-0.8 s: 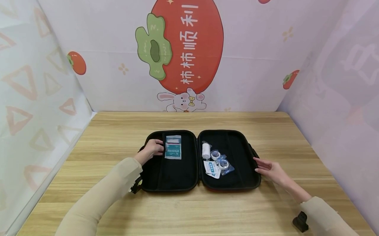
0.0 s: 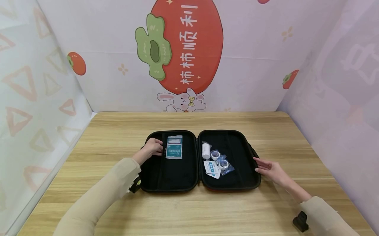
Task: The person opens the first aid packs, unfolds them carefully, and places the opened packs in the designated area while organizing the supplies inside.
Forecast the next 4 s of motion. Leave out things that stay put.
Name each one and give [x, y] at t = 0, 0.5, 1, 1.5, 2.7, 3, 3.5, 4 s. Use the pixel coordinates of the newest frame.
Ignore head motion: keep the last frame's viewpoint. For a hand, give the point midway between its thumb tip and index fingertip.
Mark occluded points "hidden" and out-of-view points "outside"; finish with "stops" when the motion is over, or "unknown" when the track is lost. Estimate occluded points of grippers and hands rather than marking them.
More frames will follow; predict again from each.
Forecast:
left hand: [162, 146] [168, 138] [184, 140] [199, 144] [212, 153] [211, 153] [211, 156] [211, 156]

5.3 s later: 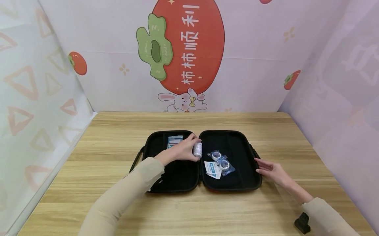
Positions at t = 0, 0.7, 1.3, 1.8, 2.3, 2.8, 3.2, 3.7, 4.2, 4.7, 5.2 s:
wrapped white bandage roll: [198, 150] [192, 150] [179, 149] [163, 153] [152, 160] [153, 167] [157, 169] [160, 169] [163, 170] [166, 170] [170, 171]
left hand: [201, 150] [192, 150] [180, 150] [164, 154] [153, 160] [153, 167] [157, 170] [160, 169] [160, 167] [161, 168] [163, 168]

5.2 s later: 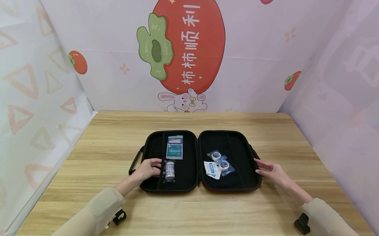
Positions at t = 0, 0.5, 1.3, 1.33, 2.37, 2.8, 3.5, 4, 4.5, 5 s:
wrapped medical tape roll: [216, 155] [216, 155] [216, 155] [216, 155] [216, 155] [216, 156] [216, 154] [219, 149] [227, 141] [235, 138]
left hand: [162, 168] [165, 169] [153, 163] [153, 163] [140, 155] [142, 157] stops
right hand: [257, 165] [257, 165] [253, 156] [252, 155] [222, 152] [215, 157] [215, 155] [219, 150] [228, 142] [235, 139]

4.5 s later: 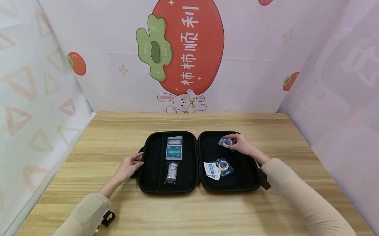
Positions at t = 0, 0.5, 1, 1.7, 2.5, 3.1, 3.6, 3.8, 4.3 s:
wrapped medical tape roll: [227, 142] [235, 139] [239, 139] [235, 142] [232, 142] [230, 143] [230, 143] [228, 143] [223, 141]
right hand: [227, 142] [235, 139] [240, 139] [237, 142] [234, 143] [231, 141] [233, 143] [230, 143] [229, 141]

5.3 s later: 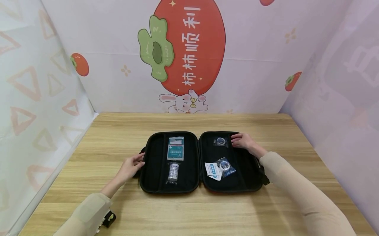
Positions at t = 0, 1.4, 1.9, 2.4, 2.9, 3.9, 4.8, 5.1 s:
wrapped medical tape roll: [225, 166] [225, 166] [225, 165] [225, 166] [225, 165] [235, 156] [244, 152] [243, 152]
right hand: [232, 141] [225, 163] [223, 167] [222, 168] [222, 168] [234, 158] [244, 154] [243, 154]

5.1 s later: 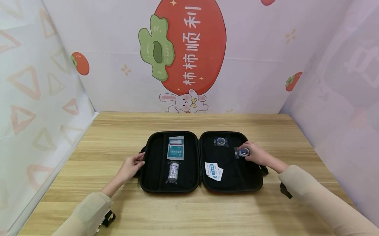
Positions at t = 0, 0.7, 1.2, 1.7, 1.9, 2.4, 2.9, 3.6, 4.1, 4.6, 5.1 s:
wrapped medical tape roll: [243, 152] [239, 153] [237, 153] [237, 153] [236, 153] [231, 152] [227, 152] [225, 150] [222, 151] stops
right hand: [244, 154] [240, 154] [239, 154] [240, 154] [239, 153] [235, 153] [231, 151] [231, 151] [230, 151] [232, 150] [236, 150]

